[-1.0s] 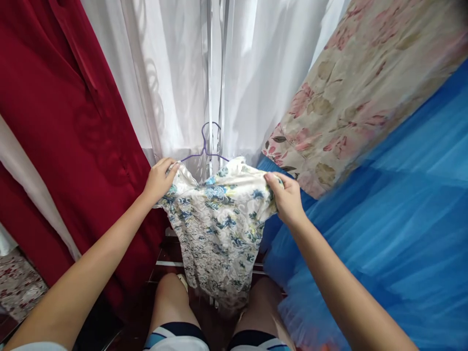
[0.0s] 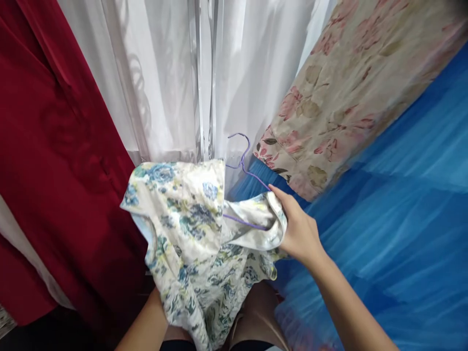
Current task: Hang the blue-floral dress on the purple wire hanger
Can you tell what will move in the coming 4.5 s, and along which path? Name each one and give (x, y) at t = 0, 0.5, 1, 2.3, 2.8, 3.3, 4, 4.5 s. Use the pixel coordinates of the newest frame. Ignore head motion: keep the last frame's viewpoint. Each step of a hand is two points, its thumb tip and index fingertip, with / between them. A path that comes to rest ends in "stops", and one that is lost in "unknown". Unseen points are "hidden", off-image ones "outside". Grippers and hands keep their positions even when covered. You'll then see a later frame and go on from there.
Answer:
blue-floral dress: (199, 244) (198, 232) (207, 245) (210, 224) (216, 232) (228, 218) (241, 290) (227, 273)
purple wire hanger: (243, 180) (218, 171) stops
right hand: (263, 222)/(270, 186) (254, 203)/(252, 172) (256, 227)/(246, 187) (226, 174)/(222, 186) (222, 189)/(221, 201) (232, 220)/(234, 233) (234, 249)/(233, 255) (247, 227)/(247, 232)

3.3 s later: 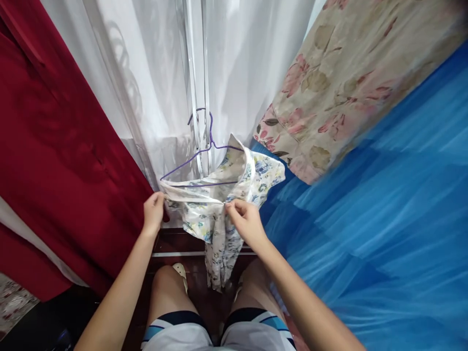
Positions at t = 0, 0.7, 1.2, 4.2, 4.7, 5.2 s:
blue-floral dress: (225, 203) (237, 270) (224, 255) hidden (185, 229) (188, 230)
purple wire hanger: (211, 159) (211, 159) (211, 159) hidden (190, 161) (190, 161)
left hand: (163, 195)/(166, 196) (236, 223)/(243, 224) (176, 240)/(174, 237) unknown
right hand: (229, 205)/(231, 217) (231, 233)/(230, 238) (243, 212)/(244, 216) (217, 310)/(205, 309) (207, 237)/(212, 251) (208, 244)/(215, 255)

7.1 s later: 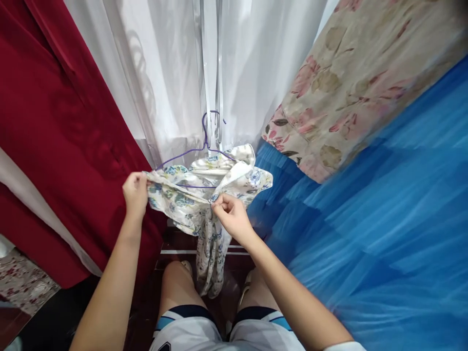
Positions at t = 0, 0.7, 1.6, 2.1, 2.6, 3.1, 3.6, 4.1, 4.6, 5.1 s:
blue-floral dress: (211, 203) (232, 261) (218, 213) (223, 213) (215, 212) (146, 267) (211, 219) (218, 216) (226, 212) (219, 208)
purple wire hanger: (207, 156) (207, 156) (207, 156) (206, 155) (187, 137) (192, 200) (223, 143) (225, 156) stops
left hand: (150, 175)/(151, 178) (245, 220)/(249, 213) (160, 180)/(166, 179) (174, 163)/(174, 157) (173, 151)/(170, 159) (232, 197)/(239, 196) (160, 228)/(187, 212) (210, 248)/(208, 242) (219, 244)/(220, 238) unknown
right hand: (214, 207)/(220, 211) (240, 230)/(238, 235) (237, 170)/(236, 173) (263, 171)/(253, 186) (276, 140)/(247, 162) (232, 231)/(239, 188) (258, 185)/(257, 144) (226, 235)/(226, 248) (222, 235)/(222, 247) (231, 162)/(228, 168)

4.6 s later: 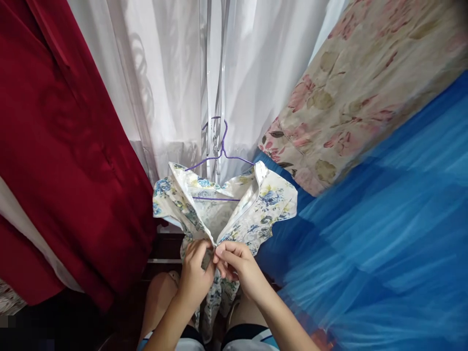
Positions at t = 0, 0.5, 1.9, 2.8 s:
blue-floral dress: (222, 224) (216, 220) (249, 242) (241, 282)
right hand: (217, 250)/(217, 263) (229, 172)/(226, 178) (249, 237)/(245, 240) (248, 229)/(246, 237)

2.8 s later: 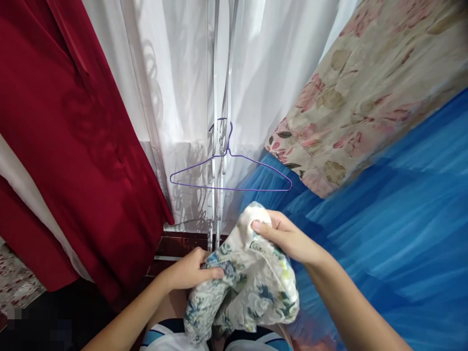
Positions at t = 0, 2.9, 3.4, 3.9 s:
blue-floral dress: (245, 278) hidden (198, 236) (196, 221)
purple wire hanger: (230, 168) hidden hidden (211, 166)
right hand: (252, 226)/(250, 234) (252, 309)/(235, 293) (229, 258)/(228, 261) (207, 253)/(212, 264)

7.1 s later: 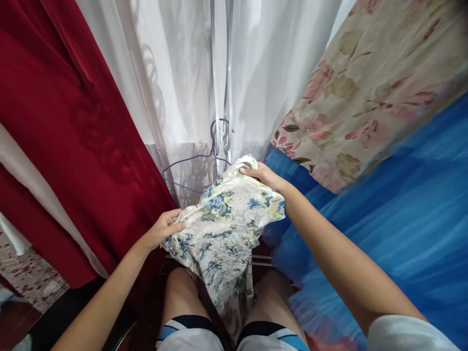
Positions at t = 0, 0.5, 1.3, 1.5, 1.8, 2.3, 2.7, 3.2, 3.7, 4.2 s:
blue-floral dress: (219, 229) (222, 211) (220, 219) (198, 244) (152, 297) (227, 229) (222, 228) (222, 229) (236, 218) (235, 228)
purple wire hanger: (208, 166) (208, 166) (201, 148) (194, 172) (181, 220) (244, 155) (231, 167) (233, 160) stops
left hand: (188, 226)/(190, 221) (163, 184)/(164, 178) (186, 158)/(181, 164) unknown
right hand: (238, 171)/(237, 171) (240, 173)/(236, 169) (264, 167)/(256, 174) (208, 267)/(193, 224) (224, 242)/(230, 195) (275, 195)/(276, 159) (273, 213)/(268, 181) (229, 238)/(229, 252) (242, 193)/(238, 203) (238, 184)/(236, 196)

